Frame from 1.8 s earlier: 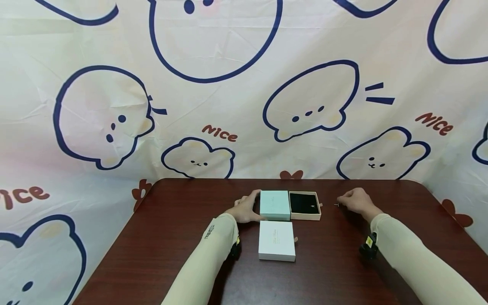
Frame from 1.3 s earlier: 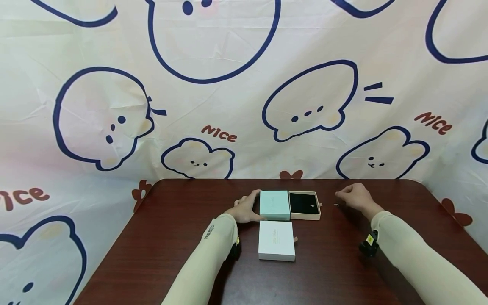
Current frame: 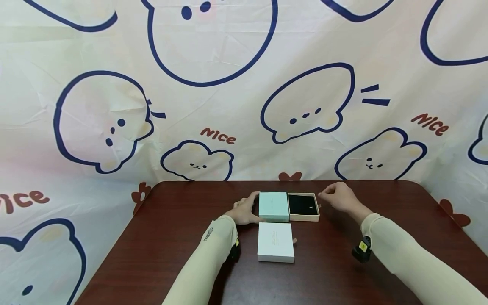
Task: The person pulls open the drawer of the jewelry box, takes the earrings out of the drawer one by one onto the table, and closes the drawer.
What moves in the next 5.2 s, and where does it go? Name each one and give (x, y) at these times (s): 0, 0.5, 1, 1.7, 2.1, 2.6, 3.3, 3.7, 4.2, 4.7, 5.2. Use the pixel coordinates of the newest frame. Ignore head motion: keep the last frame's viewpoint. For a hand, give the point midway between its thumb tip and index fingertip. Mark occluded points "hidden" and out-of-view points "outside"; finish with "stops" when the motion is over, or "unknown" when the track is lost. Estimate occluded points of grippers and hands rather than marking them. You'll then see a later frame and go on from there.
right hand: (315, 197) (311, 200) (309, 203) stops

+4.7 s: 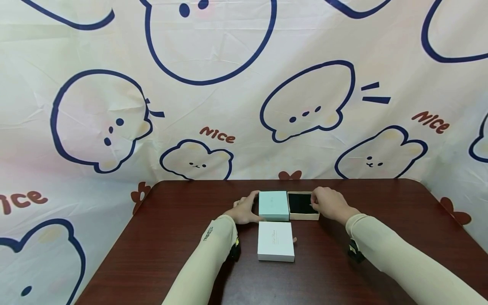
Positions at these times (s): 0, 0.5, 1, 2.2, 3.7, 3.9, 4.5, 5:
small gold earring: hidden hidden hidden (309, 204) (315, 206) (316, 205) (320, 204) (323, 203)
right hand: (308, 205) (308, 205) (308, 204) (306, 205) (312, 206) (313, 206) (316, 203) (321, 203)

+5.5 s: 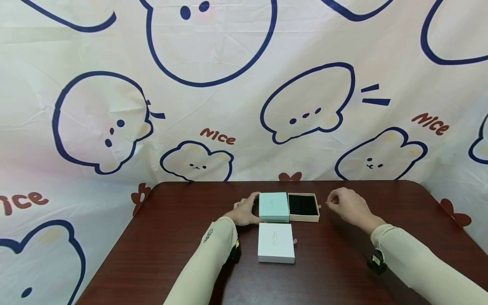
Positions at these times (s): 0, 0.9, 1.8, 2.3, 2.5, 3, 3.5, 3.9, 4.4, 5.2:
small gold earring: (326, 203) (333, 203) (335, 207) stops
right hand: (324, 203) (330, 204) (332, 210) (334, 211) stops

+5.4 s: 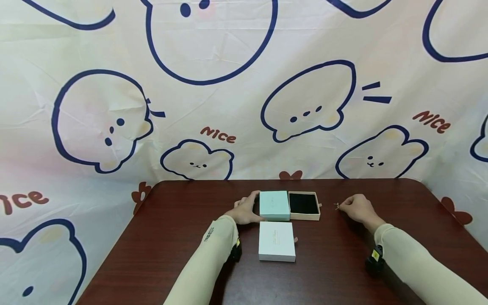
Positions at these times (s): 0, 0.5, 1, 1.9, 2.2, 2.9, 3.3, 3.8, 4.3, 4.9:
right hand: (337, 210) (337, 207) (334, 202) (320, 206) (318, 207) stops

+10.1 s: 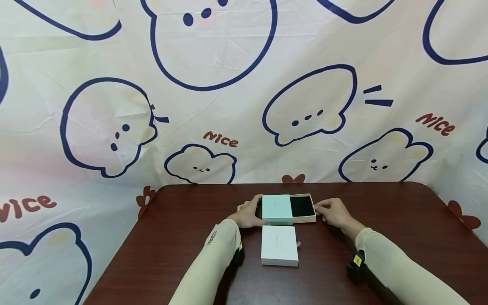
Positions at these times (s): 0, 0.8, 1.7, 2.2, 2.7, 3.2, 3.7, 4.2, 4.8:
black-lined jewelry box drawer: (300, 208) (298, 208) (298, 208) (295, 208) (293, 208) (291, 208) (289, 208) stops
right hand: (310, 209) (308, 209) (307, 208) (305, 208) (302, 209) (300, 209) (299, 209) stops

